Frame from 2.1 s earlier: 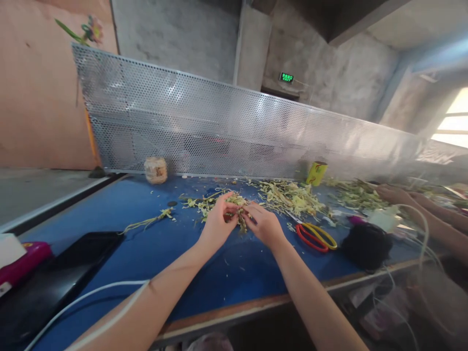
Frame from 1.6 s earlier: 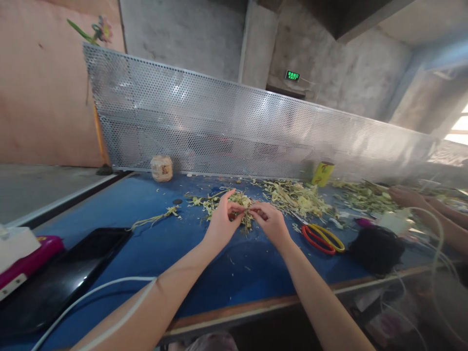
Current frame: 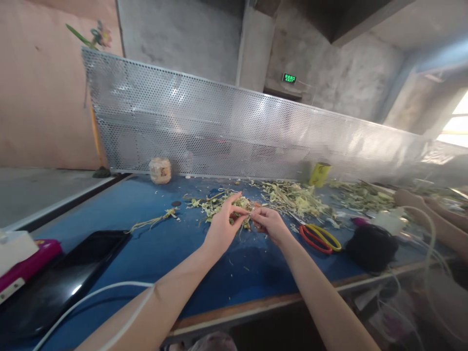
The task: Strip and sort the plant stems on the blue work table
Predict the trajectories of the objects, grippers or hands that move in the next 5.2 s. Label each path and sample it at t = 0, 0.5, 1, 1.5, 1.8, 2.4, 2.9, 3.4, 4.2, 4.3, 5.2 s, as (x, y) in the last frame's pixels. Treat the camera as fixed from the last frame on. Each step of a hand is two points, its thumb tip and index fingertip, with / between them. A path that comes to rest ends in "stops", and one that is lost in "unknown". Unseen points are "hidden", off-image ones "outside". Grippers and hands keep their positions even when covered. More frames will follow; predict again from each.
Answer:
left hand: (246, 216)/(241, 193) (245, 216)/(240, 194) (242, 212)/(233, 193) (243, 214)/(235, 197) (243, 216)/(237, 199) (243, 213)/(238, 200) (243, 207)/(230, 191) (247, 208)/(233, 188) (236, 204)/(227, 188) (235, 205)/(226, 186) (229, 200)/(223, 192)
right hand: (250, 213)/(254, 217) (249, 214)/(254, 218) (246, 212)/(248, 215) (247, 216)/(244, 217) (248, 217)/(245, 219) (248, 216)/(243, 217) (243, 220)/(242, 222) (242, 221)/(248, 224) (255, 211)/(252, 212) (255, 211)/(252, 211) (267, 206)/(265, 217)

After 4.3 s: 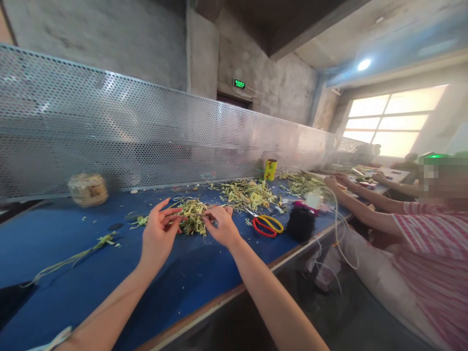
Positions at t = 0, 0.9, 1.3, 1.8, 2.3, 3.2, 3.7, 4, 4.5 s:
thin stripped stalk: hidden hidden hidden hidden (188, 217) (188, 226) (202, 207) (210, 199) hidden
left hand: (181, 217)/(170, 200) (175, 214)/(169, 206) (180, 220)/(177, 211) (180, 220)/(171, 200) (182, 220)/(167, 196) (187, 226)/(169, 197) (200, 212)/(183, 188) (210, 209)/(200, 183) (168, 228)/(157, 206)
right hand: (205, 219)/(202, 219) (218, 211)/(218, 221) (203, 224)/(207, 223) (200, 213)/(199, 218) (191, 223)/(192, 235) (186, 231)/(185, 231) (194, 219)/(191, 221) (205, 215)/(199, 214) (174, 236)/(172, 243)

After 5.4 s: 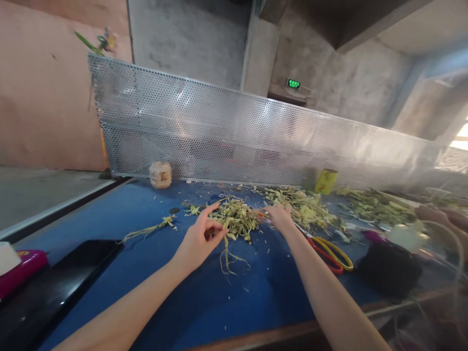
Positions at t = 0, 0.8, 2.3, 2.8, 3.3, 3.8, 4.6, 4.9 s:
branching stem with broad leaves: (227, 253) (227, 252) (213, 279) (217, 273) stops
long thin sprig with a leafy tip: (151, 229) (151, 229) (151, 229) (151, 229) (151, 229) (151, 229) (203, 193) (202, 186)
left hand: (226, 230)/(220, 205) (224, 229)/(219, 204) (228, 253)/(233, 232) (227, 254)/(235, 232) (227, 247)/(234, 232) (212, 235)/(216, 226) (203, 228)/(197, 213) (201, 226)/(196, 211)
right hand: (272, 216)/(263, 211) (273, 214)/(269, 218) (234, 193)/(228, 192) (214, 200)/(212, 203) (242, 166)/(241, 165) (194, 204)/(191, 198) (203, 191)/(202, 188) (204, 182)/(207, 182)

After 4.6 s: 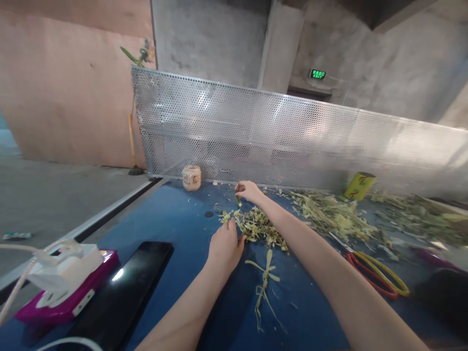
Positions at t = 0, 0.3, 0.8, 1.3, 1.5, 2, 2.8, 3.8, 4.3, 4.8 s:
long thin sprig with a leafy tip: (239, 199) (242, 194) (240, 209) hidden hidden hidden hidden hidden hidden hidden
left hand: (242, 235)/(234, 219) (240, 232)/(233, 217) (239, 218)/(235, 212) (244, 229)/(242, 216) (248, 234)/(249, 219) (251, 242)/(256, 225) (247, 232)/(243, 211) (257, 245)/(239, 210) (251, 234)/(250, 213) (257, 234)/(237, 200)
right hand: (235, 195)/(234, 192) (239, 188)/(242, 188) (244, 201)/(246, 198) (299, 169)/(299, 168) (308, 183)/(306, 178) unknown

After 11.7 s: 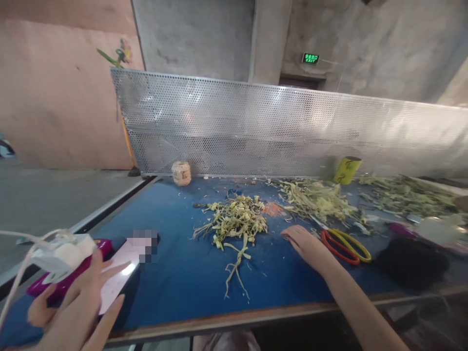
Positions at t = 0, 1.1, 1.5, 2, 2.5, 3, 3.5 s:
right hand: (289, 237)/(281, 236) (286, 235)/(279, 240) (296, 207)/(287, 209) (314, 260)/(306, 241) (325, 259)/(314, 255) (324, 261)/(315, 262) (316, 208)/(307, 207)

